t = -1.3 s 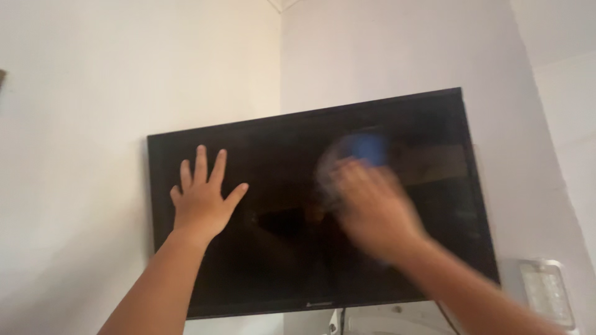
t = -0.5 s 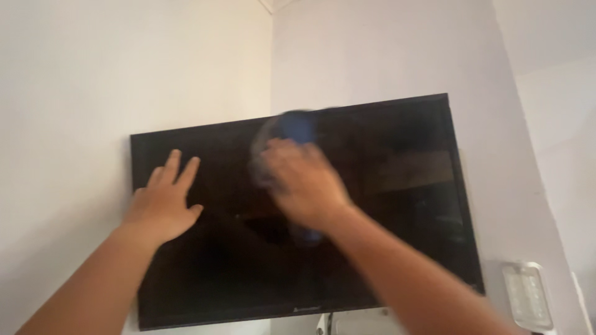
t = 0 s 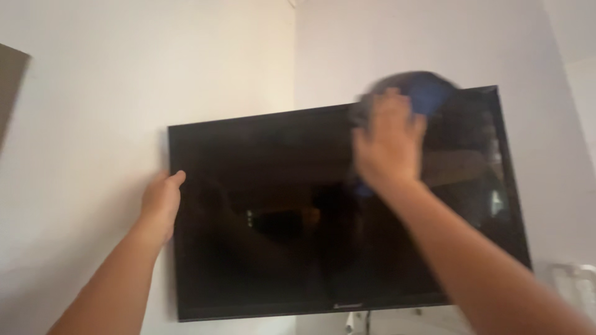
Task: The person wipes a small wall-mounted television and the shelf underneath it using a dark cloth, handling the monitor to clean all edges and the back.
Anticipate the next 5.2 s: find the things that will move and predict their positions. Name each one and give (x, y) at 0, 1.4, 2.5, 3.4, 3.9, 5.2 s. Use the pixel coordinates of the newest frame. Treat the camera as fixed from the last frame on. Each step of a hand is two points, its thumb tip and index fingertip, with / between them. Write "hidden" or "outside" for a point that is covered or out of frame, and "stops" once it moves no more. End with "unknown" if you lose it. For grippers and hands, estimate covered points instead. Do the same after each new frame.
dark grey and blue cloth: (408, 107) (275, 210) outside outside outside outside
left hand: (183, 172)/(178, 173) (196, 225)/(177, 211) outside/(326, 280) outside/(338, 284) outside (232, 323)/(233, 316)
right hand: (359, 132)/(383, 94) (251, 253)/(254, 211) outside/(466, 320) (404, 332)/(390, 317) outside (329, 296)/(331, 297)

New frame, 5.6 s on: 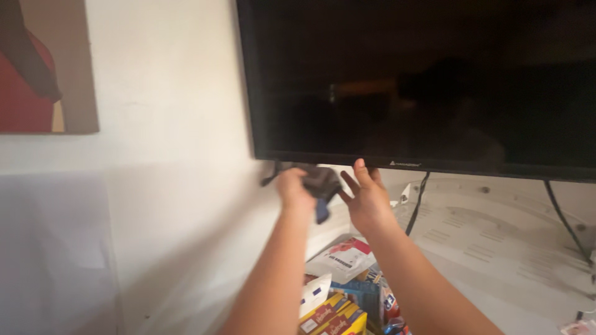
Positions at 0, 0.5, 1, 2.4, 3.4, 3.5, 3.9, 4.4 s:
dark grey and blue cloth: (315, 186) (324, 187) (299, 184) (352, 208) (407, 214) (424, 217) (538, 247) (483, 234)
left hand: (304, 170)/(303, 161) (308, 168)/(313, 165) (286, 164)/(291, 156) (344, 189)/(350, 182) (358, 161)/(388, 164) (381, 157)/(415, 160) (544, 156)/(546, 181) (463, 157)/(456, 168)
right hand: (361, 162)/(364, 158) (353, 158)/(357, 158) (359, 160)/(364, 161) (398, 201)/(401, 188) (444, 164)/(424, 164) (471, 171)/(441, 170) (560, 202)/(556, 197) (513, 197)/(508, 198)

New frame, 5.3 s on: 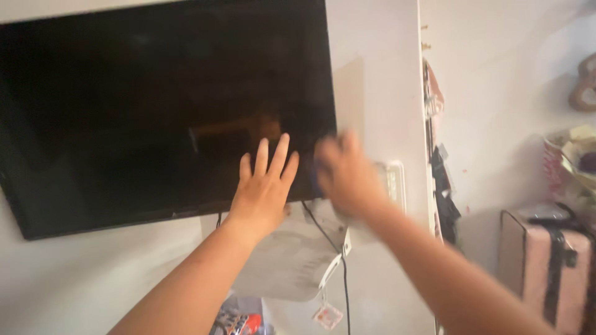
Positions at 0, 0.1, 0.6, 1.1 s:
dark grey and blue cloth: (331, 177) (332, 223) (295, 73) (142, 137)
left hand: (283, 202)/(296, 152) (276, 199)/(293, 148) (146, 141)/(104, 105) (22, 135)/outside
right hand: (325, 173)/(323, 153) (327, 216)/(319, 204) (266, 107)/(260, 65) (110, 168)/(83, 143)

